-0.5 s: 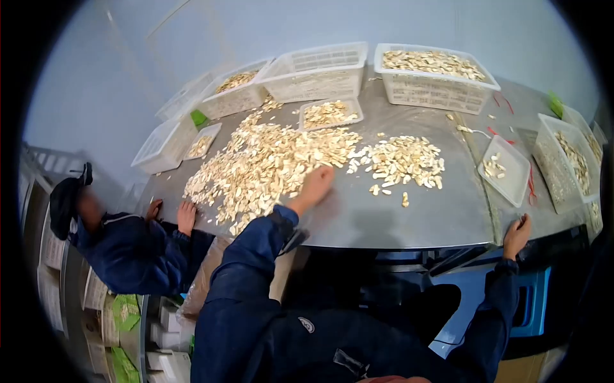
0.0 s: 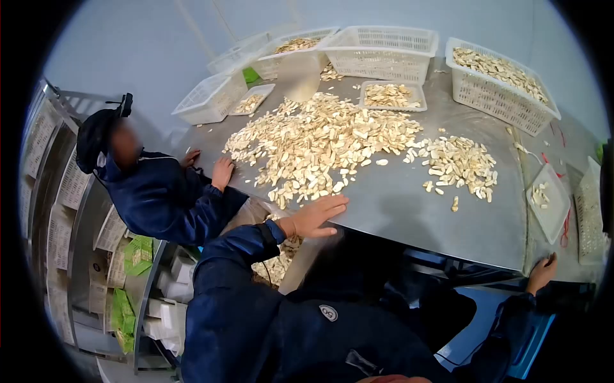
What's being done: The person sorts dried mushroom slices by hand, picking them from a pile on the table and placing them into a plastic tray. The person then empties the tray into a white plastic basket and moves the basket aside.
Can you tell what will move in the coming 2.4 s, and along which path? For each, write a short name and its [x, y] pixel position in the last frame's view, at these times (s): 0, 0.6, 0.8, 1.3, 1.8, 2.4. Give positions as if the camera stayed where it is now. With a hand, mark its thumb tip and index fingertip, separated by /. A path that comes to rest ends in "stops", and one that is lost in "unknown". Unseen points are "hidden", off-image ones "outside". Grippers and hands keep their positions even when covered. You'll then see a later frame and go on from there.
left hand: [335, 230]/[347, 206] [356, 200]/[363, 186] [378, 219]/[394, 205] [425, 263]/[440, 267] [493, 265]/[507, 264] [496, 260]/[510, 254]
right hand: [549, 258]/[556, 252] [550, 263]/[555, 257] [552, 264]/[556, 257] [553, 265]/[555, 260] [549, 264]/[553, 257] [555, 231]/[553, 235]

